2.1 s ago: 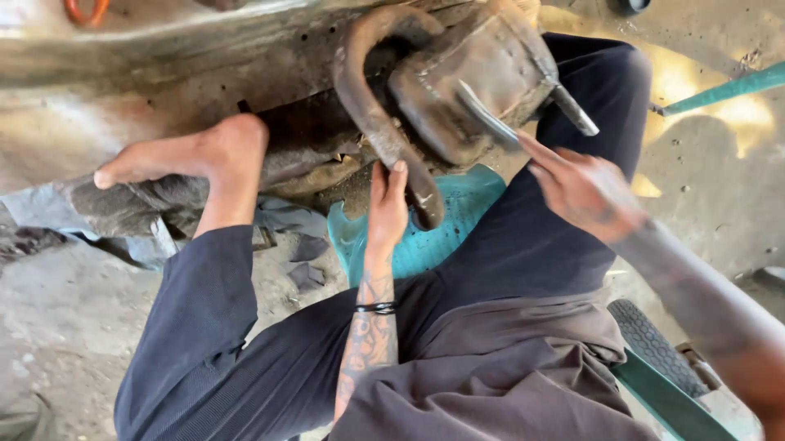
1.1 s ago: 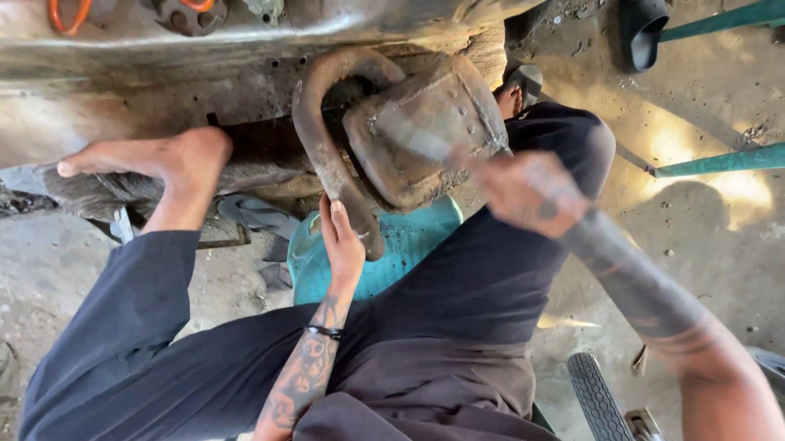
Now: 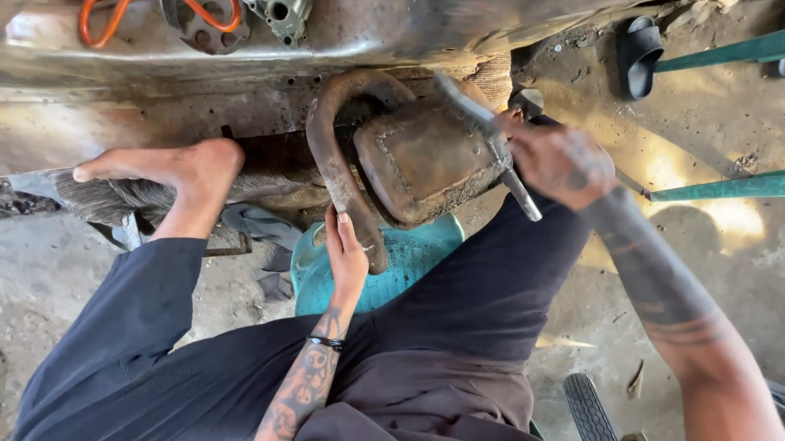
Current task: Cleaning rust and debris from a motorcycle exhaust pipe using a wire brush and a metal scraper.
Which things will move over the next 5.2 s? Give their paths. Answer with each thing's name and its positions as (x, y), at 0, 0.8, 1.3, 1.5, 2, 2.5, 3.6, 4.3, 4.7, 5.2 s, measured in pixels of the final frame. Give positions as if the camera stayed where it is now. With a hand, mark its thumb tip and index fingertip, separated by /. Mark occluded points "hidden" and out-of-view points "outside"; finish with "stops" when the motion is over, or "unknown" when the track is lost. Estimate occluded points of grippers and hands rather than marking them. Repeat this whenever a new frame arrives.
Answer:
rusty motorcycle exhaust with curved pipe: (411, 157) (416, 162) (415, 167) (416, 163) (410, 165) (396, 191) (338, 179) (313, 212) (321, 197) (299, 195)
wire brush with red handle: (476, 110) (449, 205) (631, 182) (628, 163) (562, 142) (518, 154) (393, 213) (415, 194) (445, 161) (422, 104)
left hand: (338, 219)/(337, 201) (340, 221)/(337, 205) (389, 252)/(351, 229) (394, 255)/(387, 244) (380, 240)/(380, 245) (376, 271)/(372, 286) (336, 248)/(287, 238) (306, 276)/(282, 232) (308, 248)/(277, 203) (292, 263)/(255, 224)
right hand: (520, 144)/(506, 122) (493, 228)/(477, 202) (591, 220)/(617, 193) (595, 206)/(602, 186) (518, 206)/(554, 185) (493, 209)/(521, 180) (382, 263)/(400, 231) (399, 232)/(414, 210) (437, 206)/(442, 195) (446, 117)/(459, 97)

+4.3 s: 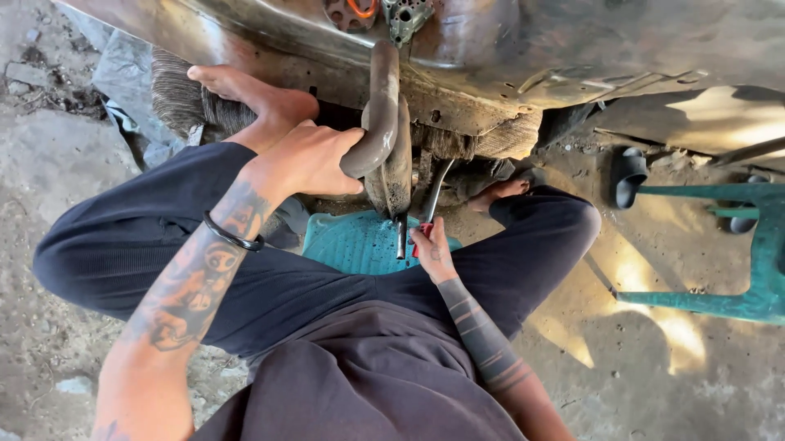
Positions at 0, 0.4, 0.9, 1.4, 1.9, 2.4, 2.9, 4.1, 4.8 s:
rusty motorcycle exhaust with curved pipe: (386, 141) (390, 139) (376, 129) (367, 115) (367, 114) (382, 138) (397, 142) (402, 144) (408, 134)
wire brush with red handle: (433, 202) (475, 171) (470, 124) (469, 125) (479, 130) stops
left hand: (362, 186)/(352, 152) (364, 175)/(355, 132) (348, 180)/(334, 138) (355, 175)/(341, 137) (351, 176)/(331, 140) (343, 187)/(323, 146) (353, 178)/(341, 133) (359, 176)/(348, 126) (378, 186)/(369, 139)
right hand: (408, 230)/(427, 218) (456, 206)/(462, 199) (485, 141)/(500, 128) (472, 139)/(497, 117) (402, 37)/(401, 30) (538, 147)/(536, 144) (489, 195)/(493, 189) (509, 192)/(506, 189) (489, 193)/(493, 189)

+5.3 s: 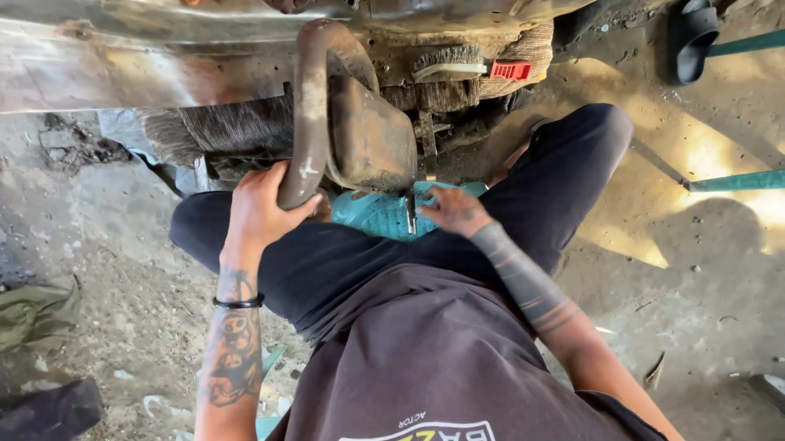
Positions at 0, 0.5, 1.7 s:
rusty motorcycle exhaust with curved pipe: (358, 129) (354, 140) (385, 144)
left hand: (319, 204)/(295, 168) (298, 202)/(275, 183) (342, 195)/(319, 173)
right hand: (421, 208)/(428, 198) (407, 211)/(426, 214) (434, 220)/(446, 220)

